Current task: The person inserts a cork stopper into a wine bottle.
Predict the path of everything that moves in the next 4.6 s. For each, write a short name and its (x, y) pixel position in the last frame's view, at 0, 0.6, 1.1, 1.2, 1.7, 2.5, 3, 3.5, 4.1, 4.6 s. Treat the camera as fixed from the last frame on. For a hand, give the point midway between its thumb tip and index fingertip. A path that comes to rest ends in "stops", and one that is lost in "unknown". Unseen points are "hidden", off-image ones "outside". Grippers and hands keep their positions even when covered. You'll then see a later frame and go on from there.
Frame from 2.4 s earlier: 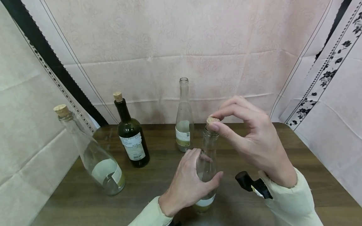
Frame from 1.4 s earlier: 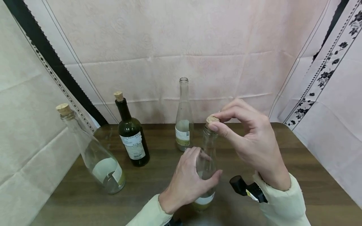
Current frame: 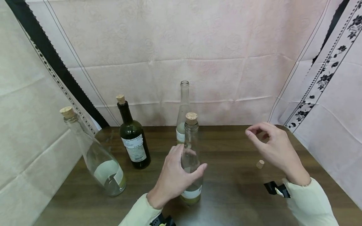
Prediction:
clear glass wine bottle: (191, 163) (181, 156) (176, 151) (175, 150) (168, 142) (164, 131) (162, 126) (161, 124) stops
cork stopper: (191, 118) (178, 113) (172, 108) (170, 107) (161, 99) (156, 90) (155, 85) stops
left hand: (200, 160) (190, 154) (184, 149) (183, 148) (174, 138) (167, 125) (165, 119) (159, 113) (182, 110) (187, 113)
right hand: (245, 133) (247, 148) (253, 160) (254, 162) (257, 164) (256, 160) (256, 158) (256, 159) stops

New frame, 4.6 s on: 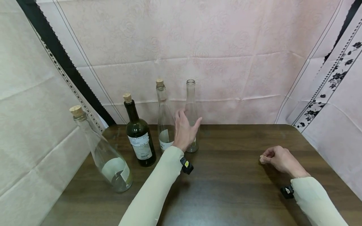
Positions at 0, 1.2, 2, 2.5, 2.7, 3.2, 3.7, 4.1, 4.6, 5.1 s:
clear glass wine bottle: (191, 119) (193, 126) (193, 135) (193, 142) (193, 144) (193, 151) (194, 159) (198, 161) (206, 164) (213, 167)
cork stopper: (262, 160) (260, 156) (256, 152) (252, 149) (250, 148) (245, 143) (241, 140) (238, 137) (236, 134) (235, 127)
left hand: (192, 112) (198, 124) (199, 132) (199, 141) (200, 144) (202, 152) (204, 161) (208, 163) (217, 167) (223, 169)
right hand: (261, 161) (258, 155) (256, 151) (251, 147) (249, 147) (244, 143) (241, 140) (237, 137) (236, 131) (237, 123)

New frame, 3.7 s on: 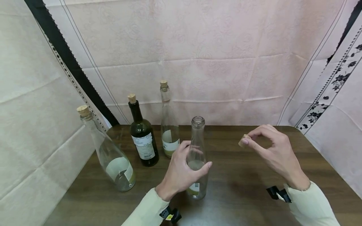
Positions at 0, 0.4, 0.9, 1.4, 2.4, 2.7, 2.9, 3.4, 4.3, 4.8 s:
clear glass wine bottle: (197, 159) (201, 161) (209, 164) (215, 167) (217, 168) (218, 168) (218, 168) (217, 168) (217, 168) (215, 166)
cork stopper: (244, 141) (241, 137) (239, 134) (238, 127) (230, 122) (228, 121) (227, 124) (227, 124) (227, 123) (222, 122)
left hand: (207, 161) (211, 163) (220, 167) (226, 169) (228, 169) (227, 169) (228, 169) (227, 169) (225, 167) (223, 165)
right hand: (243, 141) (240, 137) (239, 131) (240, 123) (226, 121) (223, 121) (223, 124) (223, 125) (223, 124) (235, 134)

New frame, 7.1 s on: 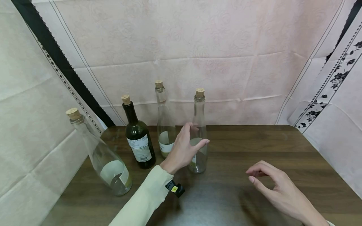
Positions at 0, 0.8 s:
clear glass wine bottle: (199, 135) (196, 123)
cork stopper: (200, 93) (196, 83)
left hand: (201, 132) (198, 119)

